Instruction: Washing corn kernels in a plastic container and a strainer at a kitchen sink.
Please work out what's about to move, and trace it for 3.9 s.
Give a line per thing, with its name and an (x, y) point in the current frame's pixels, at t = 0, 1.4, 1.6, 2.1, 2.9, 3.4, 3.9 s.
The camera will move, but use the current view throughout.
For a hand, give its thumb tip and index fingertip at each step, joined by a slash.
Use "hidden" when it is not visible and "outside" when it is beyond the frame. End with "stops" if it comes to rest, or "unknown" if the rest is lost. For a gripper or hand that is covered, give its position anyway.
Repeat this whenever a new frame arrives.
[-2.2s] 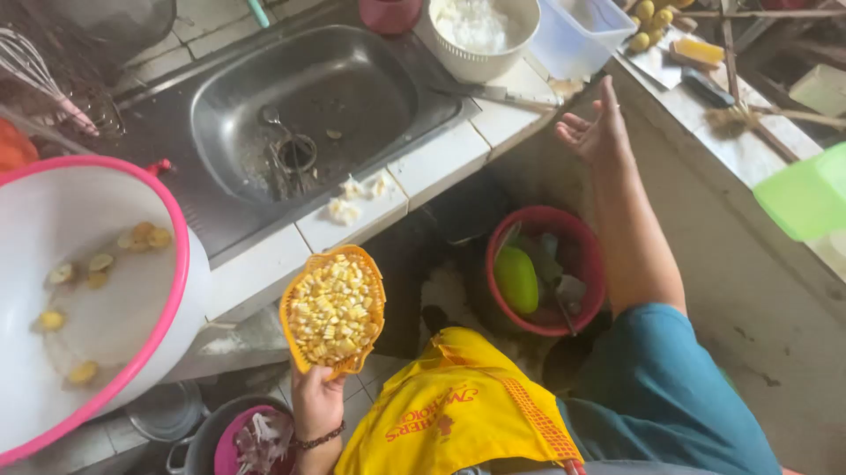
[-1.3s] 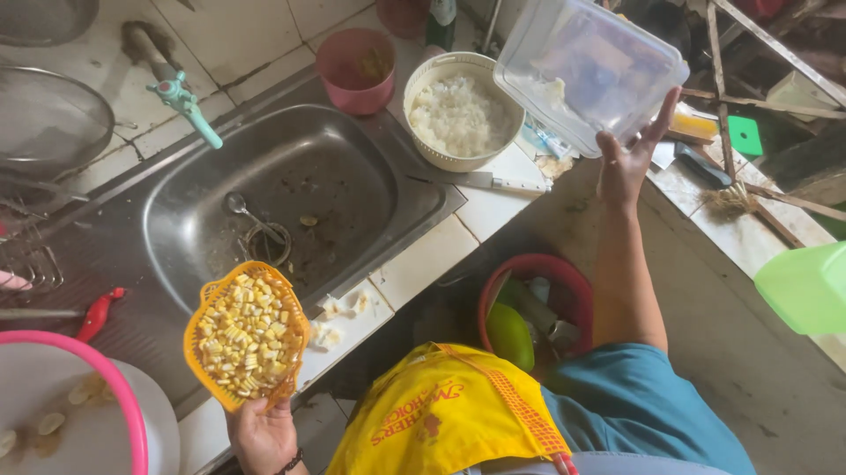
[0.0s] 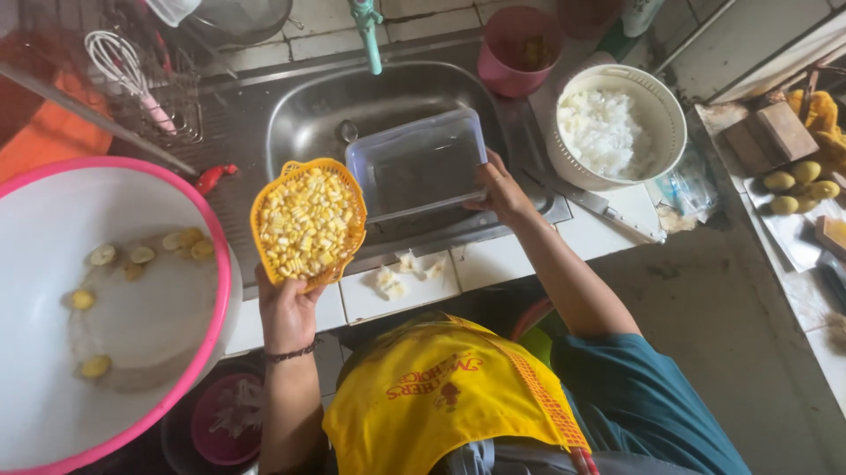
orange plastic strainer: (308, 224) (325, 113) (354, 138) (365, 149) (390, 151) (379, 161) (404, 149)
clear rectangular plastic container: (418, 165) (393, 148) (398, 151) (419, 161) (439, 163) (407, 172) (422, 193)
yellow corn kernels: (307, 223) (384, 156) (408, 156) (420, 164) (437, 163) (428, 178) (419, 192)
mint green faucet handle: (364, 9) (364, 9) (364, 9) (363, 37) (340, 37) stops
left hand: (300, 282)/(274, 247) (312, 146)/(283, 132) (321, 156)/(314, 151) (338, 177)/(329, 172) (354, 189)/(344, 175) (346, 181)/(338, 174) (379, 190)/(370, 186)
right hand: (484, 163)/(482, 144) (447, 151)/(430, 151) (446, 149)/(429, 140) (359, 45)/(368, 28) (378, 187)/(380, 177) (404, 162)/(406, 157) (432, 128)/(433, 113)

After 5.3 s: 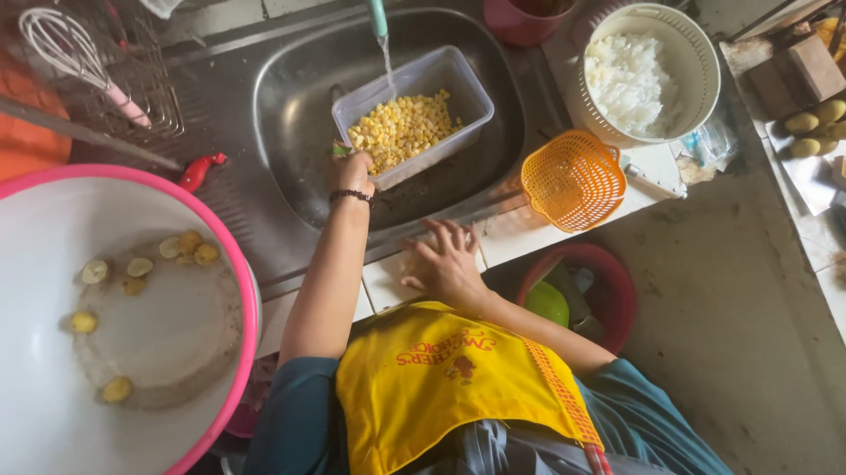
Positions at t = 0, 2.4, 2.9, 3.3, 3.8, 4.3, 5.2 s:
clear rectangular plastic container: (412, 116) hidden (385, 66) (401, 74) (393, 73) (370, 64) (412, 70)
yellow corn kernels: (402, 128) hidden (380, 80) (391, 90) (374, 94) (356, 88) (399, 86)
left hand: (366, 160)/(355, 145) (421, 132)/(432, 137) (351, 123)/(330, 97) (356, 127)/(337, 111) (353, 129)/(334, 111) (338, 130)/(312, 105) (372, 125)/(370, 121)
right hand: (404, 278)/(407, 236) (664, 469)/(662, 462) (540, 144)/(531, 141) (354, 117)/(366, 70) (363, 87)/(375, 58) (389, 78)/(367, 58) (397, 55)/(417, 31)

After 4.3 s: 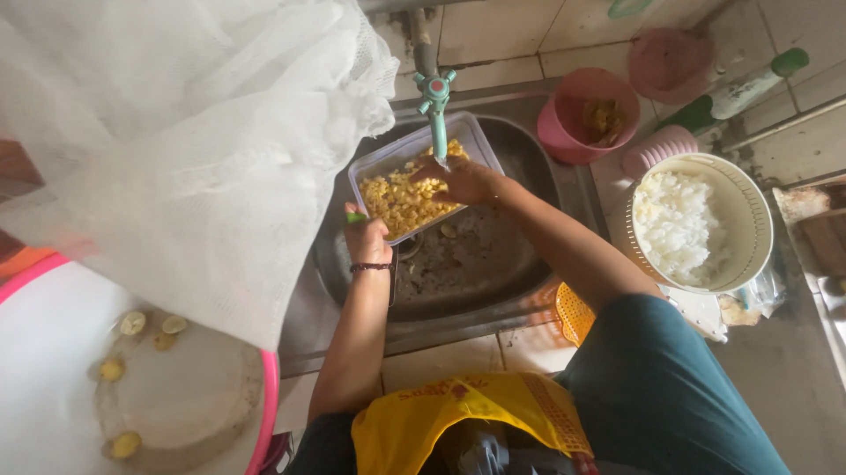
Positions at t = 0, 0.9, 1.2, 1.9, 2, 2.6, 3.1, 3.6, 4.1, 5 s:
clear rectangular plastic container: (423, 178) (460, 186) (469, 185) (456, 182) (459, 184) (453, 181) (449, 183) (449, 174) (452, 181) (436, 183)
yellow corn kernels: (406, 197) (446, 197) (452, 215) (442, 199) (443, 199) (445, 196) (434, 202) (449, 176) (456, 177) (423, 196)
left hand: (382, 231)/(363, 205) (414, 230)/(413, 221) (405, 218)/(400, 209) (407, 225)/(399, 214) (412, 226)/(400, 209) (406, 219)/(398, 189) (404, 221)/(383, 190) (406, 219)/(392, 193) (406, 222)/(402, 198) (399, 229)/(368, 197)
right hand: (438, 192)/(422, 173) (450, 177)/(472, 156) (422, 238)/(410, 210) (419, 237)/(398, 198) (419, 225)/(401, 192) (427, 197)/(428, 193) (436, 193)/(437, 189) (427, 226)/(425, 191) (424, 244)/(398, 217) (423, 199)/(424, 163)

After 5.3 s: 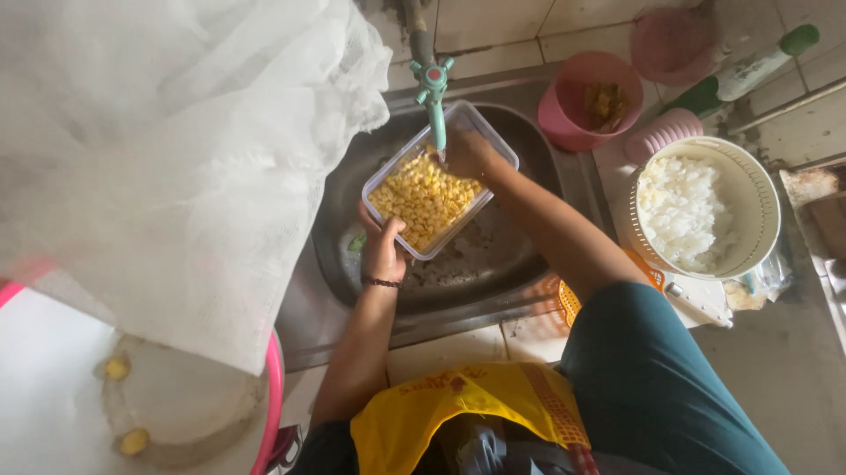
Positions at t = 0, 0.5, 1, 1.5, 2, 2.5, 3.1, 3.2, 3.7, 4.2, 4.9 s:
orange plastic strainer: (571, 301) (571, 301) (571, 301) (571, 301) (571, 301) (571, 301) (571, 301) (571, 301) (571, 301) (607, 303) (445, 231)
clear rectangular plastic container: (438, 179) (440, 177) (448, 176) (444, 176) (448, 183) (434, 181) (441, 182) (443, 185) (453, 186) (436, 193) (358, 229)
yellow corn kernels: (424, 195) (424, 195) (453, 179) (448, 175) (432, 198) (420, 198) (424, 201) (429, 203) (436, 210) (434, 205) (353, 237)
left hand: (400, 226)/(368, 199) (409, 227)/(369, 208) (407, 227)/(385, 200) (402, 223)/(382, 192) (403, 227)/(381, 194) (394, 226)/(364, 190) (399, 227)/(372, 197) (402, 232)/(376, 199) (411, 230)/(402, 205) (397, 239)/(372, 214) (326, 281)/(263, 249)
right hand: (421, 194)/(426, 192) (413, 179)/(419, 186) (403, 215)/(406, 180) (418, 241)/(398, 218) (440, 221)/(420, 197) (444, 180)/(431, 154) (421, 165)/(432, 165) (433, 159)/(446, 153) (463, 188)/(459, 177) (632, 313)/(653, 318) (473, 224)/(471, 205)

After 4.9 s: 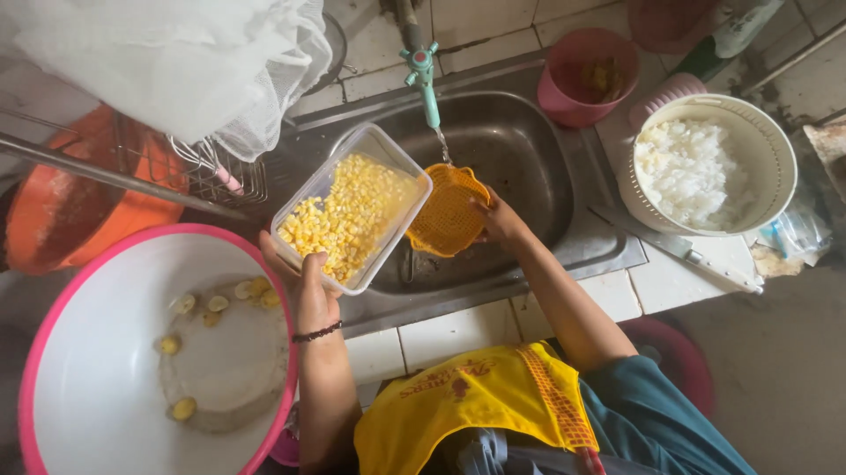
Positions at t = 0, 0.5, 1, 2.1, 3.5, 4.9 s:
orange plastic strainer: (448, 211) (436, 202) (428, 200) (431, 198) (474, 190) (581, 274)
clear rectangular plastic container: (350, 207) (343, 204) (333, 203) (341, 202) (448, 213) (441, 161)
yellow corn kernels: (346, 215) (351, 203) (354, 200) (366, 199) (448, 228) (442, 172)
left hand: (320, 256)/(265, 231) (317, 244)/(255, 216) (317, 245)/(239, 217) (316, 244)/(236, 224) (404, 229)/(408, 219) (396, 208)/(385, 186)
right hand: (474, 202)/(472, 184) (463, 187)/(455, 182) (455, 186)/(447, 182) (448, 183)/(436, 182) (524, 190)/(510, 158) (617, 268)/(641, 250)

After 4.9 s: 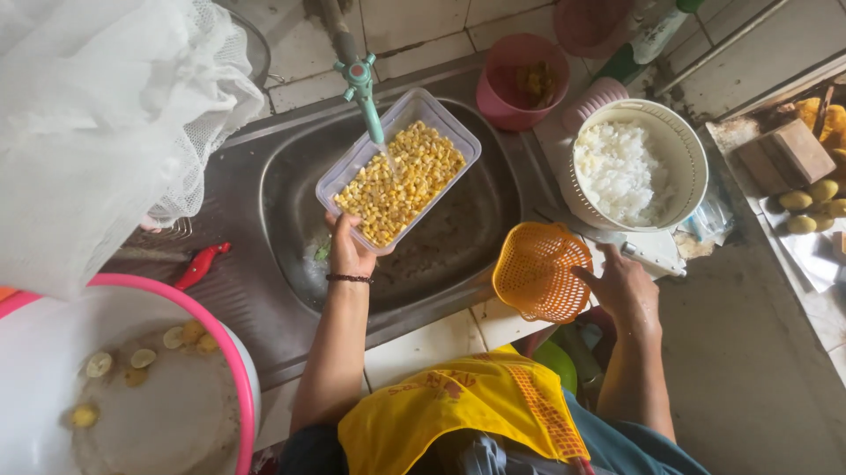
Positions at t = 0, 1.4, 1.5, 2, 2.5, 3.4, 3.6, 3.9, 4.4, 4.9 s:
orange plastic strainer: (543, 272) (509, 291) stops
yellow corn kernels: (399, 181) (416, 171) (414, 171) (389, 186) (389, 206) (399, 169) (380, 192) (401, 171) (407, 165) (409, 168)
left hand: (356, 221)/(341, 199) (362, 210)/(346, 179) (361, 211)/(346, 180) (358, 211)/(333, 180) (360, 223)/(336, 198) (357, 209)/(328, 183) (352, 216)/(328, 187) (356, 214)/(333, 186) (354, 214)/(339, 187) (357, 212)/(344, 184)
right hand: (574, 263)/(593, 244) (381, 234)/(352, 202) (391, 214)/(367, 192) (381, 184)/(386, 148) (387, 166)/(391, 159) (385, 221)/(364, 186) (395, 164)/(403, 158) (365, 230)/(352, 204) (370, 224)/(353, 197) (394, 232)/(368, 210)

